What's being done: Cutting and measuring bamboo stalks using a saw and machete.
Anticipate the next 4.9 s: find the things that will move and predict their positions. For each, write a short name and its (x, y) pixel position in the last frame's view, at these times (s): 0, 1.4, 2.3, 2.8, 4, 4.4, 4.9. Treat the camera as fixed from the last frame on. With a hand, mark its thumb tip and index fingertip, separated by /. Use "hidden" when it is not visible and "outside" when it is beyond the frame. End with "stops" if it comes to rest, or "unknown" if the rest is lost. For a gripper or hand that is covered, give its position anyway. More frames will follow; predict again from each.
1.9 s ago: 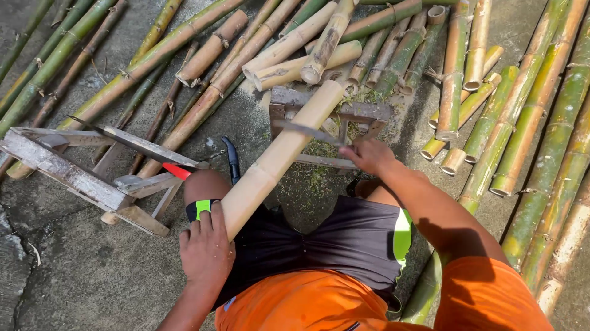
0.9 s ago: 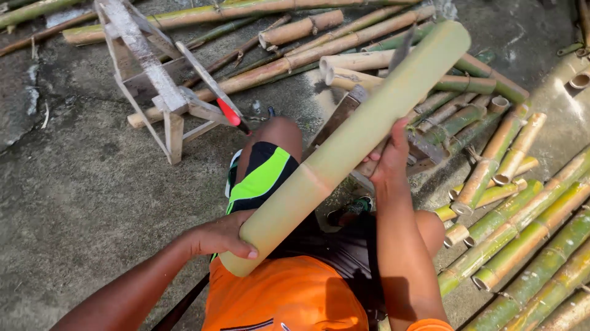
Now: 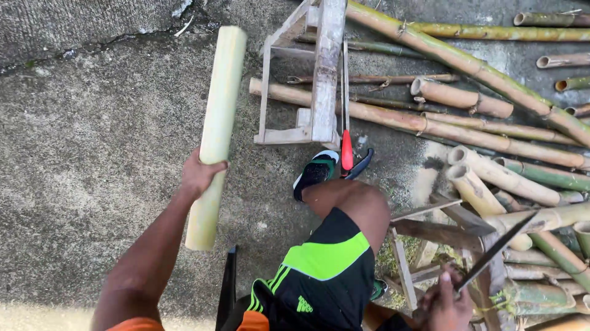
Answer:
pale peeled bamboo tube: (217, 136) (238, 74) stops
machete: (489, 256) (401, 236) (442, 250) (431, 194) (341, 239) (321, 249) (311, 275)
dark plastic chair: (228, 294) (228, 294) outside outside (66, 96) (95, 60) (147, 58)
left hand: (226, 166)/(208, 151) (248, 182)/(238, 175) (246, 322)/(235, 315) outside/(171, 322) (116, 65)/(111, 69) (131, 51)/(129, 55) unknown
right hand: (445, 273)/(442, 267) (380, 261)/(380, 260) (425, 271)/(420, 272) (417, 234)/(416, 239) (320, 269)/(322, 285) (296, 272)/(294, 294) (281, 305)/(281, 321)

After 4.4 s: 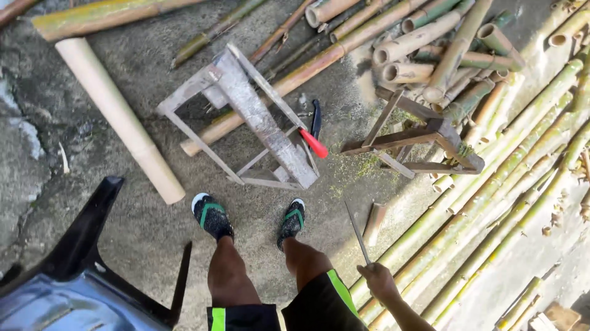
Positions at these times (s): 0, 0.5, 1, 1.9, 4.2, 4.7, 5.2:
machete: (358, 235) (360, 247) (391, 248) hidden hidden hidden hidden
green bamboo tube: (431, 11) (431, 11) (431, 11) hidden (442, 21) outside (580, 18)
dark plastic chair: (74, 294) (116, 257) (160, 217) stops
right hand: (359, 266)/(368, 277) (362, 282)/(368, 287) (385, 276)/(386, 286) (434, 247)/(433, 257) unknown

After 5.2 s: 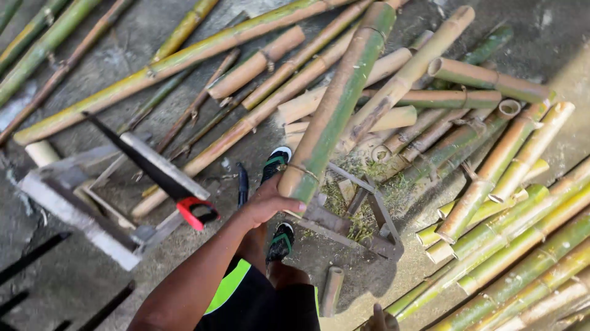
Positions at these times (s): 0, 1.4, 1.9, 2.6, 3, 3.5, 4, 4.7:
machete: hidden (235, 318) (208, 330) outside outside (174, 321) (176, 326) hidden
green bamboo tube: (339, 103) (219, 313) (200, 318) (179, 323) (165, 321) (165, 313) (164, 320) outside
dark plastic chair: (46, 294) (46, 294) (46, 294) (46, 294) (46, 294) outside outside outside
dark curved machete sheath: (242, 184) (242, 184) (236, 169) (133, 254) (32, 214) (42, 194) stops
red-handled hand saw: (157, 175) (157, 175) (157, 175) (157, 175) (157, 175) (157, 175) (157, 175) (148, 200)
left hand: (303, 208)/(302, 178) (188, 271)/(187, 257) (244, 194)/(230, 185) (113, 250)/(115, 247) (9, 222)/(16, 203) (17, 301)/(12, 301) (54, 207)/(64, 201) (107, 229)/(114, 221)

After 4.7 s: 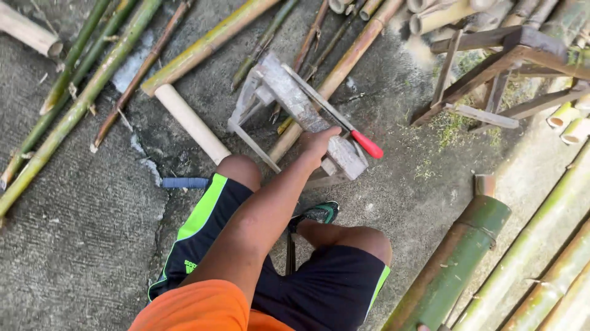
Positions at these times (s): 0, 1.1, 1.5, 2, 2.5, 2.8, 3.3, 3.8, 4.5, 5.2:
machete: hidden (346, 236) (308, 204) (347, 171) (344, 228) (286, 231) (258, 208) (229, 223) (262, 195) (292, 198)
green bamboo tube: (442, 276) (335, 275) (317, 275) (277, 237) (293, 213) (294, 214) (310, 158) (309, 160) (306, 163) (312, 168)
whitish wooden sawhorse: (300, 120) (301, 134) stops
red-handled hand saw: (336, 118) (369, 163) stops
left hand: (338, 126)/(327, 131) (109, 234)/(199, 226) (150, 317)/(201, 289) (226, 305)/(243, 255) (250, 262)/(269, 252) (242, 271)/(261, 261) (251, 221)/(258, 222) (255, 228)/(258, 236) (255, 229)/(261, 235) (260, 231)/(266, 239)
right hand: (422, 306)/(430, 301) (360, 324)/(400, 290) (366, 269)/(378, 244) (352, 219)/(379, 212) (328, 285)/(332, 282) (294, 291)/(293, 282) (277, 264)/(284, 254) (264, 261)/(279, 263) (291, 245)/(301, 241) (309, 247)/(310, 252)

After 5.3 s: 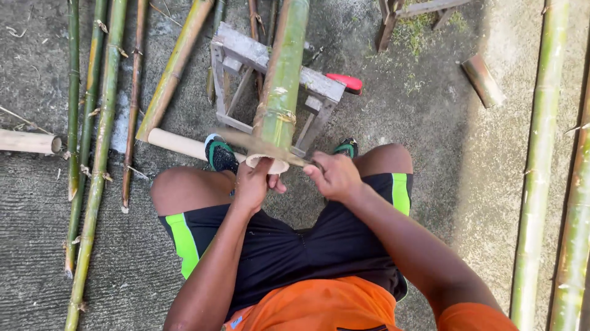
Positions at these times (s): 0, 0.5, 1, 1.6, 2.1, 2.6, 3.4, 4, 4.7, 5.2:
machete: (267, 149) (271, 117) (159, 188) (244, 184) (268, 172) (213, 234) (253, 194) (422, 227) (426, 156) (363, 152)
green bamboo tube: (283, 78) (278, 88) (213, 143) (255, 186) (272, 182) (250, 210) (276, 178) (313, 221) (403, 180) (350, 153)
left hand: (268, 156)/(279, 163) (253, 156)/(268, 162) (164, 278)/(175, 231) (217, 237)/(230, 234) (247, 217)/(258, 217) (186, 319)/(199, 272) (213, 268)/(232, 243) (267, 280)/(288, 262) (363, 187)/(368, 198) (335, 163)/(335, 173)
right hand: (314, 153)/(322, 158) (306, 157)/(316, 165) (259, 218)/(263, 209) (293, 223)/(294, 222) (309, 212)/(315, 222) (307, 276)/(310, 260) (318, 260)/(319, 245) outside/(414, 310) (410, 221)/(414, 213) (360, 191)/(365, 191)

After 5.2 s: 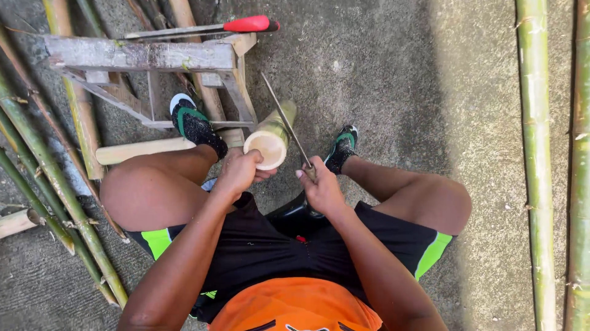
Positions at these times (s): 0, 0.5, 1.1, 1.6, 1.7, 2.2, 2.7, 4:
machete: (288, 126) (310, 115) (275, 113) (271, 103) (279, 109) (273, 115) stops
green bamboo tube: (274, 133) (273, 129) (268, 131) (267, 121) (268, 128) (268, 133) stops
left hand: (259, 155)/(269, 161) (256, 158)/(251, 156) (250, 149)/(249, 154) (251, 145)/(248, 155) (251, 145)/(249, 154) (251, 151)/(249, 152) stops
right hand: (300, 173)/(307, 168) (296, 157)/(301, 162) (284, 155)/(293, 159) (283, 160)/(294, 160) (283, 159)/(291, 157) (286, 157)/(295, 161) (286, 157)/(296, 165) (294, 159)/(300, 167)

